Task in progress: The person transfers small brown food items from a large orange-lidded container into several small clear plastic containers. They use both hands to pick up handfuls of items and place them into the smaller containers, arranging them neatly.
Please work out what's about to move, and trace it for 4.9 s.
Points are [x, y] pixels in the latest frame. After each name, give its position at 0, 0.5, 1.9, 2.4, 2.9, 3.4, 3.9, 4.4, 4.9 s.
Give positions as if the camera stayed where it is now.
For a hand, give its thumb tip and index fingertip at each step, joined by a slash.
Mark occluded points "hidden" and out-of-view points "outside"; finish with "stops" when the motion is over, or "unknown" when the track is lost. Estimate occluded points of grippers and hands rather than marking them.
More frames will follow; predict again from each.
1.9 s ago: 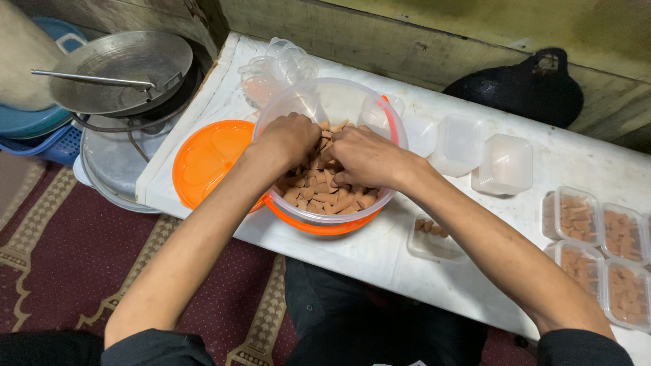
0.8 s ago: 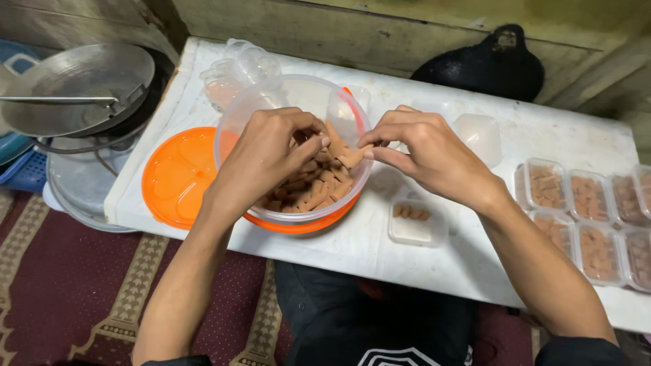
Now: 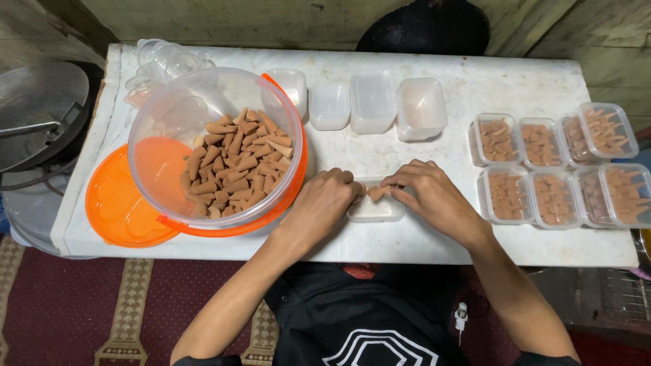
brown cone-shaped snack: [377, 192] [368, 197] hidden hidden hidden hidden hidden hidden [359, 199]
brown cone-shaped snack: [360, 190] hidden hidden hidden hidden hidden hidden hidden [346, 200]
left hand: [347, 196]/[351, 201] [355, 194]/[356, 198] [355, 201]/[350, 194] [352, 198]/[350, 194] [348, 198]/[347, 191] [348, 197]/[347, 190] [349, 198]/[347, 188] [362, 207]/[359, 198] [210, 145]/[206, 137]
right hand: [389, 192]/[383, 185] [371, 198]/[372, 196] [367, 196]/[369, 194] [367, 197]/[370, 193] [366, 197]/[369, 194] [368, 198]/[367, 191] [383, 192]/[383, 182] [381, 175]/[380, 172] [282, 154]/[282, 140]

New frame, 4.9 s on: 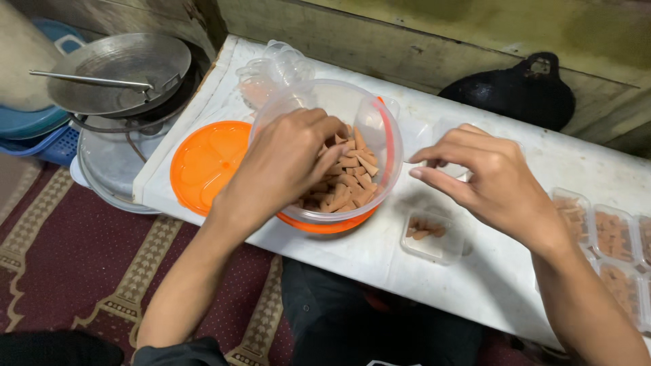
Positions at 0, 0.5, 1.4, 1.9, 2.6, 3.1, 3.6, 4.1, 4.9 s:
brown cone-shaped snack: hidden hidden hidden hidden [465, 189] [460, 242] [444, 239] stops
brown cone-shaped snack: hidden hidden hidden hidden [432, 173] [452, 239] hidden hidden hidden
left hand: [343, 148]/[338, 140] [293, 144]/[296, 141] [286, 154]/[297, 146] [291, 155]/[298, 148] [430, 177]/[420, 180] [451, 236]/[448, 237] [437, 234]/[434, 233] [435, 237]/[431, 232] [438, 236]/[438, 227]
right hand: [413, 175]/[414, 163] [356, 164]/[361, 159] [334, 153]/[334, 156] [341, 160]/[345, 157] [492, 184]/[490, 177] [476, 241]/[472, 235] [453, 241]/[451, 237] [455, 245]/[453, 238] [456, 246]/[457, 238]

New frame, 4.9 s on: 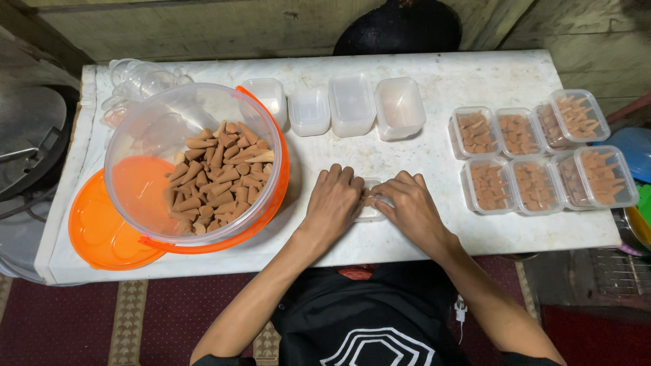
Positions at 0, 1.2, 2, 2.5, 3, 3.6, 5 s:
left hand: [358, 199]/[356, 190] [356, 199]/[352, 193] [350, 206]/[349, 196] [224, 197]/[226, 187] [188, 164]/[185, 155] [177, 184]/[184, 166] [209, 169]/[211, 162]
right hand: [375, 203]/[373, 195] [378, 201]/[377, 194] [368, 190]/[370, 189] [312, 155]/[318, 155] [226, 157]/[230, 149] [236, 147]/[236, 150] [259, 151]/[257, 149]

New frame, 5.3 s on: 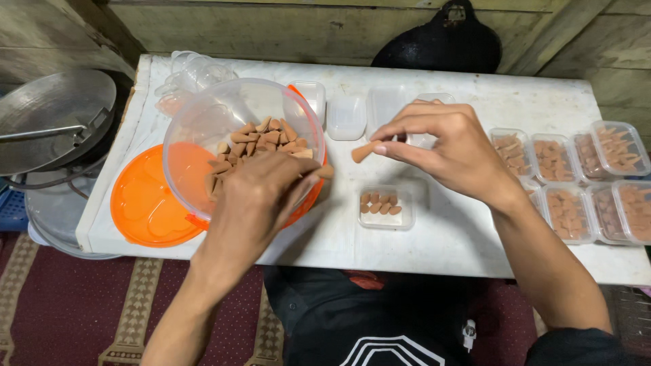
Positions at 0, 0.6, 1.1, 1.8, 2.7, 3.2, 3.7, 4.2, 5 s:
brown cone-shaped snack: [363, 153] [387, 212] hidden hidden hidden [373, 220] stops
brown cone-shaped snack: [324, 172] hidden hidden hidden hidden hidden hidden [360, 219] [360, 219]
left hand: [318, 178]/[322, 172] [369, 208]/[369, 213] [367, 212]/[371, 210] [368, 208]/[374, 205] [377, 217]/[372, 207] [366, 213]/[365, 203] [365, 211]/[366, 204] [211, 152]/[218, 157] [234, 177]/[235, 171]
right hand: [376, 146]/[371, 142] [394, 213]/[394, 210] [385, 219]/[386, 219] [384, 217]/[385, 216] [383, 218]/[384, 217] [388, 215]/[388, 214] [384, 201]/[383, 200] [304, 162]/[305, 153] [268, 171]/[271, 160]

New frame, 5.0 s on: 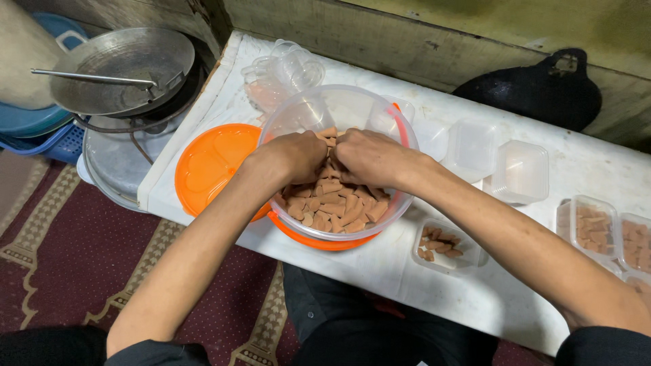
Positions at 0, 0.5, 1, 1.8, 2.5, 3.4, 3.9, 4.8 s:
brown cone-shaped snack: hidden hidden hidden [399, 168] [475, 260] [453, 265] stops
brown cone-shaped snack: hidden hidden hidden [364, 162] hidden hidden [443, 261] [441, 261]
left hand: [309, 177]/[309, 171] [300, 175]/[307, 167] [308, 147]/[309, 146] [365, 150]/[365, 150] [477, 256]/[470, 258] [453, 258]/[446, 260] [460, 264]/[455, 261] [446, 250]/[446, 252]
right hand: [346, 181]/[351, 170] [363, 157]/[363, 154] [362, 163]/[363, 160] [418, 170]/[411, 161] [495, 264]/[488, 256] [466, 271]/[463, 265] [476, 267]/[475, 260] [483, 255]/[477, 252]

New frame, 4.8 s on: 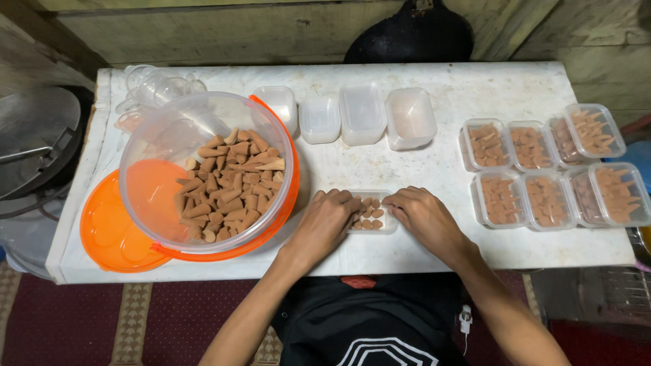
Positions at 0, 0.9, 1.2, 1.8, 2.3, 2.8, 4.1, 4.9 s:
left hand: [355, 215]/[357, 216] [274, 220]/[281, 201] [188, 159]/[199, 151] [195, 155]/[200, 152] [199, 156]/[205, 150] [212, 172]/[226, 148] [227, 163]/[230, 145] [209, 141]/[205, 136]
right hand: [390, 207]/[385, 206] [339, 183]/[338, 171] [230, 168]/[229, 166] [244, 157]/[237, 149] [246, 154]/[244, 152] [251, 149]/[252, 150] [250, 160]/[252, 156] [252, 159]/[255, 155]

